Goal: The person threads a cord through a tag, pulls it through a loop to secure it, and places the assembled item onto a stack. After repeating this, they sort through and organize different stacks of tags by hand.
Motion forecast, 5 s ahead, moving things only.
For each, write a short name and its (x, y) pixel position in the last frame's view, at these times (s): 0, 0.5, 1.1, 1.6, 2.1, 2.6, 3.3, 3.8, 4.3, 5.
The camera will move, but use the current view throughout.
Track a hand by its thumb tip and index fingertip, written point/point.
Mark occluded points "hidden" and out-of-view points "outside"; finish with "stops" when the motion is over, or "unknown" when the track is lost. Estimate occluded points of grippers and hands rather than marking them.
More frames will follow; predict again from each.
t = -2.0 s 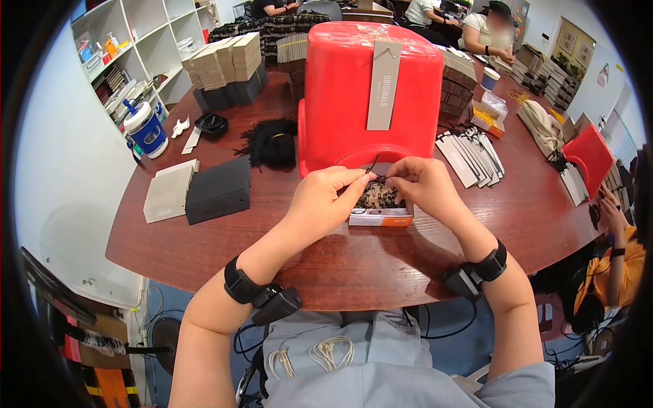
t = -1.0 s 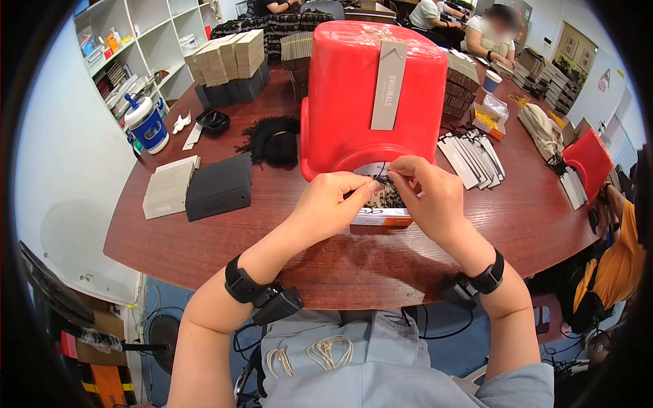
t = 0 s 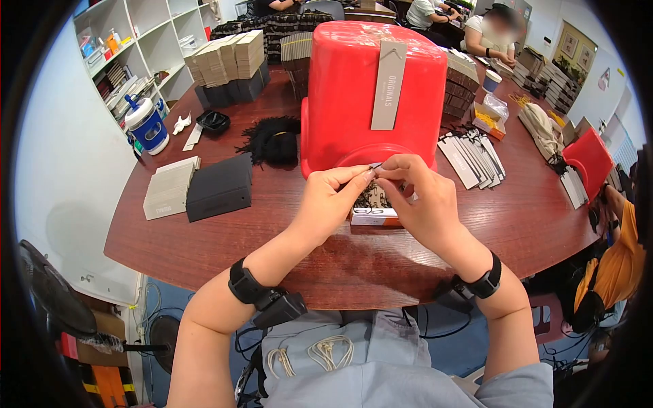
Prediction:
black cord: (373, 171) (375, 179) (387, 173) (387, 179) (389, 180) (394, 173) (385, 206) (388, 199) (377, 201) (389, 186)
left hand: (369, 174)/(378, 168) (374, 184)/(381, 179) (377, 178)/(387, 179) (378, 185)/(387, 185) (377, 185)/(386, 184) (384, 194)/(390, 189) (383, 200)/(391, 202) (380, 198)/(388, 202) (378, 188)/(387, 186) (378, 189)/(386, 188)
right hand: (386, 180)/(393, 168) (387, 180)/(388, 174) (404, 170)/(402, 160) (409, 182)/(402, 168) (408, 185)/(406, 162) (414, 166)/(404, 179) (393, 190)/(386, 189) (404, 178)/(388, 177) (559, 242)/(562, 242) (402, 184)/(399, 184)

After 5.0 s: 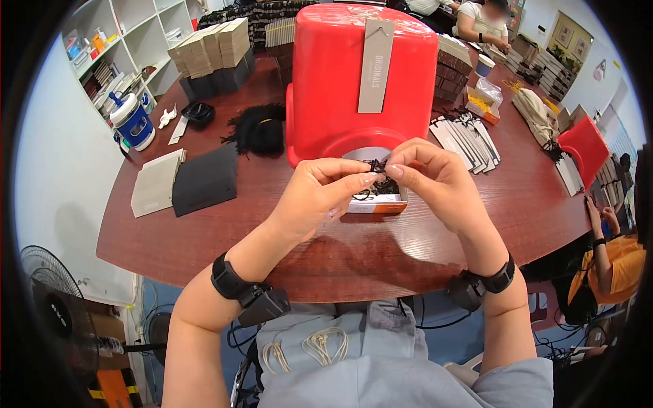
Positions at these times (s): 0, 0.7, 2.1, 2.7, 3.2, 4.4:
black cord: (377, 171) (366, 175) (376, 170) (377, 173) (382, 168) (385, 194)
left hand: (366, 175)/(375, 173) (362, 167)/(370, 166) (361, 172)/(367, 160) (362, 175)/(367, 163) (366, 167)/(374, 155) (365, 178)/(368, 184)
right hand: (392, 169)/(388, 169) (379, 171)/(380, 163) (392, 162)/(376, 166) (381, 172)/(372, 173) (398, 168)/(392, 172) (400, 207)/(408, 210)

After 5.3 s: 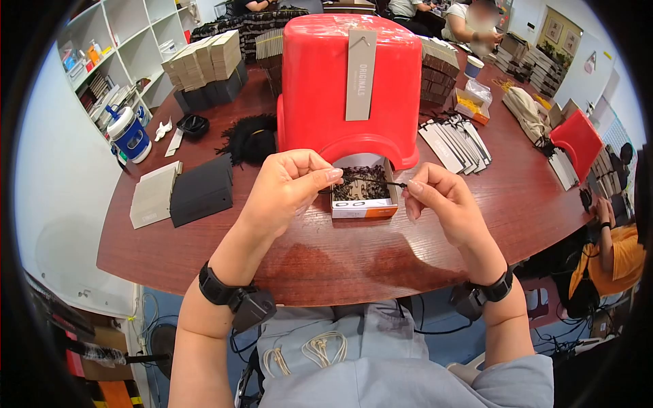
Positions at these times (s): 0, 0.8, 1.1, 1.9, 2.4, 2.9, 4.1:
black cord: (373, 182) (387, 118) (379, 49) (402, 89) (391, 81) (369, 167) (393, 203)
beige ORIGINALS tag: (359, 75) (359, 75) (359, 75) (359, 101) (343, 148) (338, 219) (417, 222)
left hand: (335, 174)/(338, 180) (368, 98)/(369, 98) (340, 53)/(342, 55) (366, 83)/(365, 65) (352, 124)/(348, 111) (370, 162)/(365, 153) (398, 186)/(391, 179)
right hand: (413, 182)/(412, 196) (405, 129)/(402, 148) (392, 54)/(381, 62) (404, 60)/(387, 66) (448, 36)/(441, 37) (380, 159)/(372, 137) (426, 216)/(425, 224)

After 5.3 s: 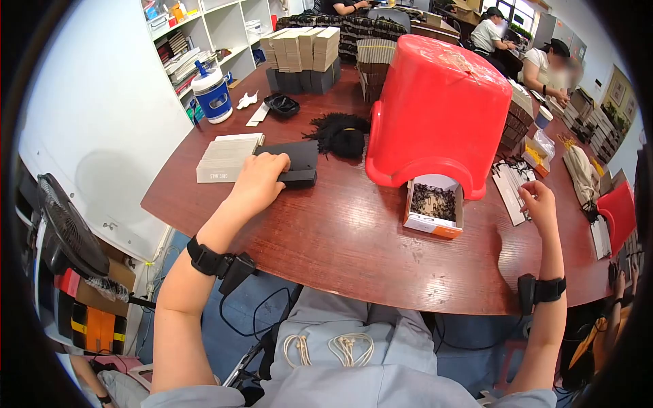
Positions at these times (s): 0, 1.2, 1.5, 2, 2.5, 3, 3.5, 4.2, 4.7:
stack of black tags: (289, 173) (469, 258) (503, 250) (531, 183) (502, 133) (490, 128) (493, 128) (502, 129) (502, 127)
stack of beige tags: (227, 156) (225, 164) (219, 148) (427, 149) (407, 139) (422, 116) (449, 107) (425, 101) (450, 106)
left hand: (282, 188)/(282, 172) (215, 175)/(219, 156) (205, 130)/(218, 133) (451, 155)/(439, 133) (428, 149)/(418, 128) (442, 124)/(428, 99) (465, 114)/(450, 94) (445, 107)/(430, 86) (463, 111)/(451, 94)
right hand: (521, 190)/(522, 193) (475, 260)/(464, 254) (506, 239)/(492, 236) (508, 190)/(511, 171) (483, 141)/(487, 126) (474, 130)/(477, 120) (475, 129)/(477, 117) (484, 128)/(488, 118) (483, 122)/(485, 113)

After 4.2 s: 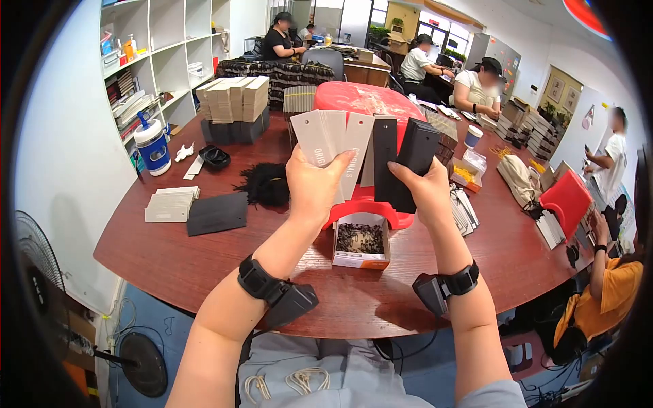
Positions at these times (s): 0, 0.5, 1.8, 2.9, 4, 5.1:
stack of black tags: (406, 165) (407, 163) (403, 159) (403, 159) (408, 162) (428, 167)
stack of beige tags: (333, 151) (358, 151) (361, 148) (361, 145) (332, 157) (319, 156)
left hand: (352, 153)/(337, 135) (372, 153)/(360, 139) (375, 151)/(364, 138) (370, 153)/(362, 133) (354, 165)/(344, 146) (351, 163)/(339, 151)
right hand: (394, 165)/(399, 154) (393, 160)/(397, 150) (390, 159)/(390, 149) (390, 154)/(391, 144) (397, 162)/(400, 151) (412, 165)/(415, 155)

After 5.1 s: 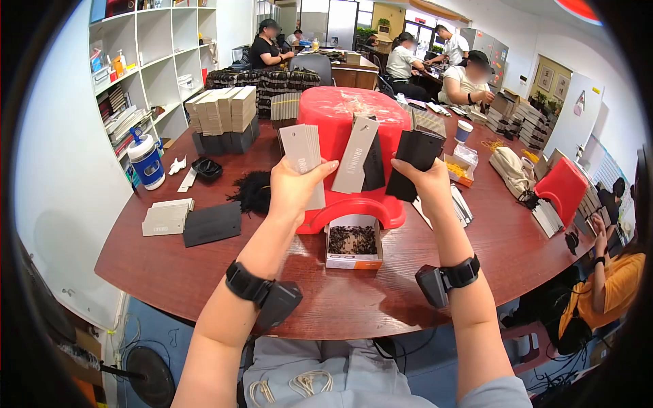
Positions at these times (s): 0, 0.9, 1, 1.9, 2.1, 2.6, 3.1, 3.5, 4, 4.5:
stack of black tags: (412, 165) (396, 154) (396, 154) (390, 159) (386, 156) (387, 159) (417, 166) (385, 200) (322, 250) (268, 273)
stack of beige tags: (304, 162) (337, 149) (338, 150) (311, 176) (314, 178) (330, 145) (299, 162) (310, 203) (233, 225) (172, 220)
left hand: (335, 166)/(323, 156) (357, 155)/(348, 141) (356, 155)/(347, 142) (338, 179)/(322, 160) (337, 177)/(321, 160) (355, 151)/(347, 132) (328, 161)/(322, 152) (337, 209)/(335, 195) (250, 245)/(245, 237) (160, 238)/(173, 211)
right hand: (396, 164)/(399, 155) (374, 151)/(377, 143) (376, 148)/(378, 143) (374, 159)/(380, 148) (371, 154)/(377, 142) (372, 154)/(375, 142) (397, 163)/(403, 156) (367, 194)/(370, 190) (308, 235)/(314, 236) (253, 265)/(263, 260)

